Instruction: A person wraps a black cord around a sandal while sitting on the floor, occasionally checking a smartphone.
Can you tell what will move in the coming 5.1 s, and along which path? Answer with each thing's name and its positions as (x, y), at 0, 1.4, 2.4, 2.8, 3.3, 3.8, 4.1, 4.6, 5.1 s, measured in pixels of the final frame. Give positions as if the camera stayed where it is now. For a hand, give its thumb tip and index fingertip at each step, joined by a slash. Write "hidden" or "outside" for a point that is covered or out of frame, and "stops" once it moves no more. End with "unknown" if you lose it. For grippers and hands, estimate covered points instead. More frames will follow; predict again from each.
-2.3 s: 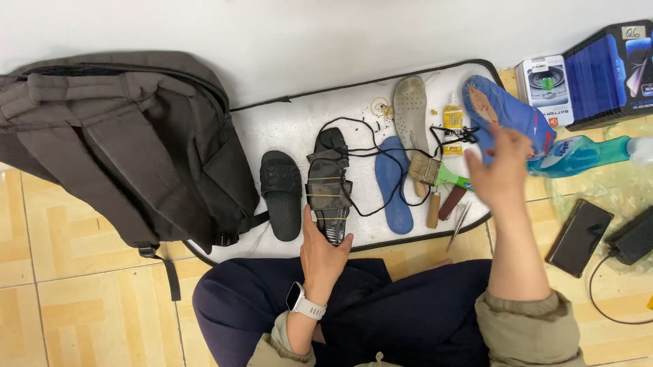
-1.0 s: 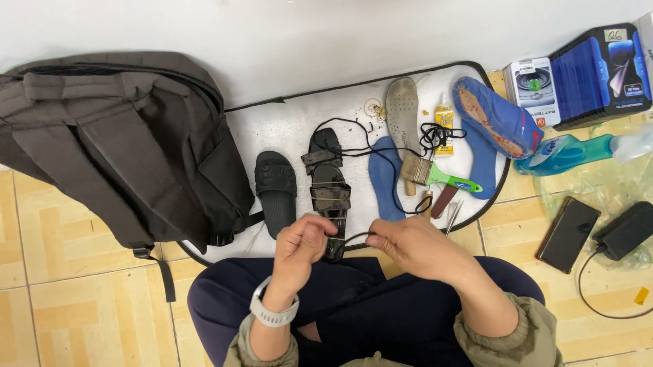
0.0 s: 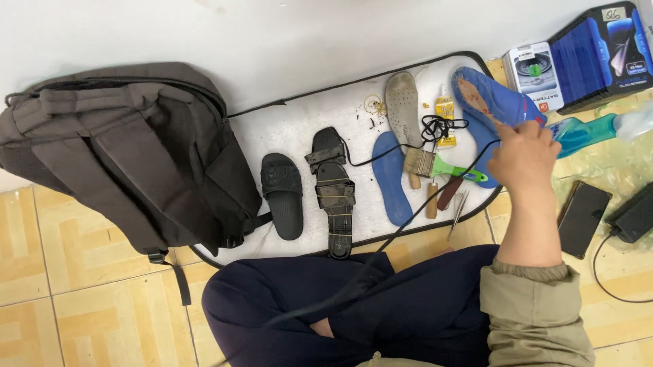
black sandal with yellow rubber bands: (337, 210) (304, 267) (355, 240) (356, 244) (370, 257) (375, 258) (376, 256) (370, 261) (374, 264)
black cord: (400, 230) (430, 193) (455, 179) stops
left hand: (271, 366)/(260, 344) (289, 242)/(290, 234) (355, 217)/(347, 207) (353, 227)/(317, 205) (356, 228)/(350, 210) (357, 234)/(340, 209) (348, 235)/(356, 231) (343, 216)/(351, 214) (365, 220)/(370, 211)
right hand: (498, 150)/(490, 130) (317, 245)/(316, 250) (379, 212)/(369, 216) (401, 194)/(385, 190) (382, 212)/(387, 216) (376, 216)/(372, 204) (378, 217)/(373, 210) (374, 211)/(362, 202) (375, 210)/(363, 200)

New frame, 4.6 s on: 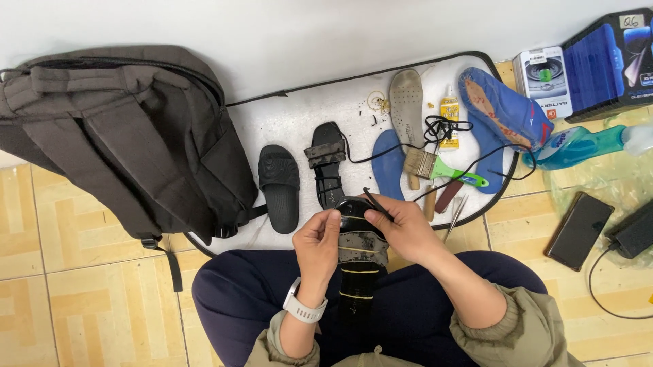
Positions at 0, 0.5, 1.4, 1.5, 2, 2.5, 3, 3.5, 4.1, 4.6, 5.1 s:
black sandal with yellow rubber bands: (359, 259) (362, 263) (363, 264) (361, 264) (358, 264) (356, 268) (359, 274) (362, 274) (362, 276) (367, 270) (368, 270)
black cord: (456, 179) (454, 178) (455, 177) (454, 177) (455, 175) (454, 174) (454, 172) (456, 174) (459, 174) (481, 165) (481, 175)
left hand: (335, 212)/(344, 211) (356, 218)/(362, 209) (366, 230)/(351, 234) (361, 230)/(348, 236) (357, 230)/(341, 239) (357, 236)/(342, 245) (361, 241)/(344, 244) (349, 239)/(343, 241) (357, 227)/(341, 240) (356, 221)/(330, 238) (361, 221)/(338, 239)
right hand: (367, 209)/(356, 199) (368, 208)/(357, 197) (370, 205)/(358, 198) (382, 199)/(367, 195) (398, 212)/(384, 225) (379, 216)/(376, 223) (369, 214)/(376, 213) (370, 215)/(374, 221) (357, 224)/(366, 224) (350, 208)/(356, 207) (359, 213)/(361, 210)

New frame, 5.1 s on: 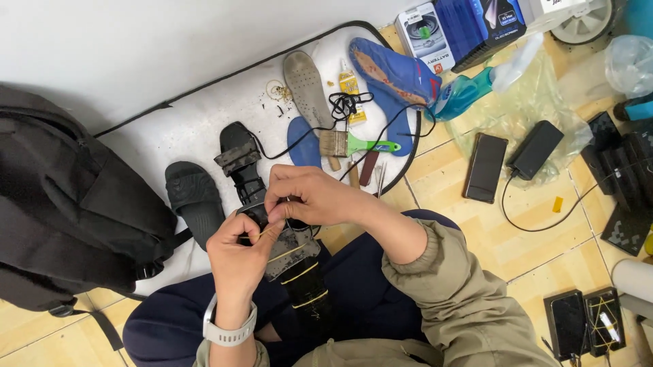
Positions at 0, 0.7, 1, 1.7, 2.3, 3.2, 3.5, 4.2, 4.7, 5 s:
black sandal with yellow rubber bands: (297, 268) (285, 275) (291, 269) (276, 262) (275, 259) (284, 262) stops
black cord: (372, 146) (352, 152) (352, 152) (347, 156) (346, 155) (352, 152) (352, 153) (354, 152) (347, 155) (344, 157)
left hand: (278, 221)/(257, 247) (280, 224)/(257, 246) (282, 226)/(256, 248) (264, 212)/(236, 251) (266, 213)/(241, 250) (269, 221)/(256, 251) (278, 221)/(259, 249) (277, 221)/(256, 253) (271, 220)/(251, 248) (274, 222)/(251, 251)
right hand: (266, 216)/(270, 212) (273, 219)/(277, 208) (271, 213)/(275, 205) (271, 235)/(270, 221) (277, 229)/(274, 231) (284, 213)/(281, 213) (284, 212)/(282, 214) (289, 216)/(289, 219) (284, 225)/(291, 228) (286, 232)/(294, 237)

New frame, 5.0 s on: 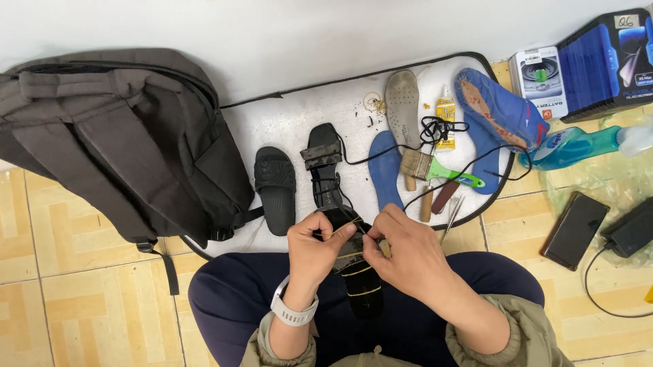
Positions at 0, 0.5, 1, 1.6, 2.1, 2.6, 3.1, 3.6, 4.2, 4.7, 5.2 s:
black sandal with yellow rubber bands: (356, 264) (354, 271) (363, 279) (314, 233) (328, 258) (330, 280) (343, 286) (352, 290) (348, 280) (354, 270) (369, 268)
black cord: (447, 182) (445, 184) (454, 182) (435, 275) (383, 213) (449, 212) (460, 206) (461, 215) (454, 213) (461, 210) (463, 208)
left hand: (355, 224)/(328, 245) (357, 230)/(328, 248) (371, 237)/(343, 253) (293, 198)/(272, 229) (321, 229)/(302, 263) (334, 245)/(311, 270) (346, 254)/(317, 269) (350, 260)/(324, 267) (348, 237)/(326, 263) (349, 238)/(329, 264) (356, 244)/(346, 265)
right hand: (368, 237)/(375, 245) (368, 246)/(379, 251) (351, 205)/(351, 214) (504, 346)/(486, 304) (391, 272)/(387, 255) (334, 246)/(328, 244) (347, 251)/(341, 249) (369, 250)/(360, 247) (359, 244)/(355, 239) (357, 241)/(357, 237) (371, 240)/(370, 245)

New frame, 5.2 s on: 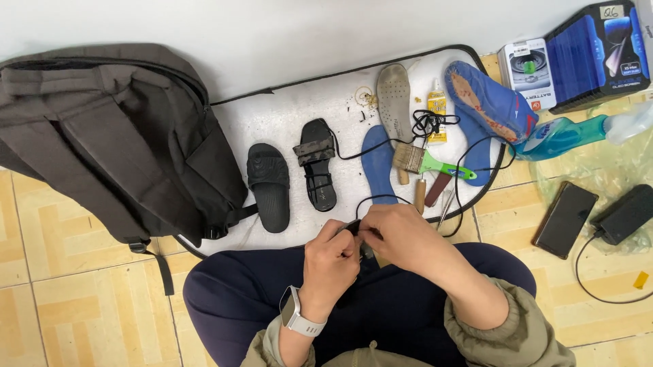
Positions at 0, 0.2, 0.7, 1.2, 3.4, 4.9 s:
black sandal with yellow rubber bands: (364, 261) (364, 261) (365, 262) (362, 263) (316, 240) (336, 280)
black cord: (456, 199) (457, 199) (459, 199) (460, 197) (422, 230) (366, 233)
left hand: (351, 238)/(341, 259) (354, 239)/(342, 260) (354, 234)/(341, 260) (353, 233)/(338, 252) (302, 202)/(286, 219) (333, 234)/(302, 252)
right hand: (365, 233)/(364, 238) (369, 236)/(372, 239) (363, 231)/(365, 238) (359, 225)/(361, 232) (547, 337)/(546, 344) (357, 271)/(341, 264)

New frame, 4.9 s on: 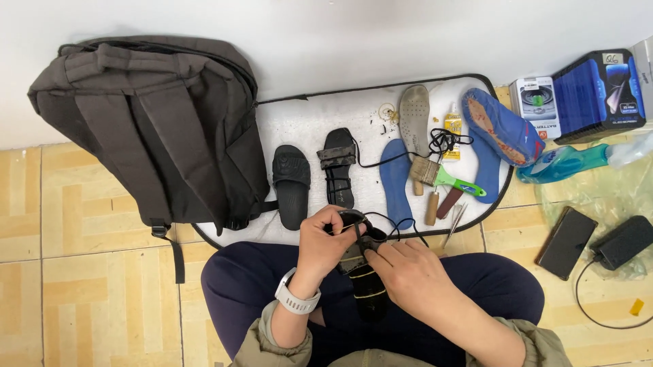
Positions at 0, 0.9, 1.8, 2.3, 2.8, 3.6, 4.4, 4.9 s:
black sandal with yellow rubber bands: (362, 267) (370, 267) (382, 264) (385, 267) (390, 268) (386, 260) (390, 264) (390, 259)
black cord: (393, 226) (364, 233) (379, 235) (377, 235) (378, 236) (399, 211) (385, 205) (407, 213)
left hand: (361, 226)/(333, 238) (359, 236)/(336, 246) (370, 233)/(350, 248) (368, 227)/(352, 245) (372, 229)/(351, 242) (385, 232)/(353, 246) (390, 239)/(360, 250) (381, 235)/(357, 249)
right hand: (382, 261)/(367, 254) (369, 231)/(366, 223) (384, 235)/(372, 219) (386, 231)/(383, 231) (386, 232)/(385, 232) (395, 234)/(396, 230) (386, 232)/(383, 224) (497, 220)/(484, 211)

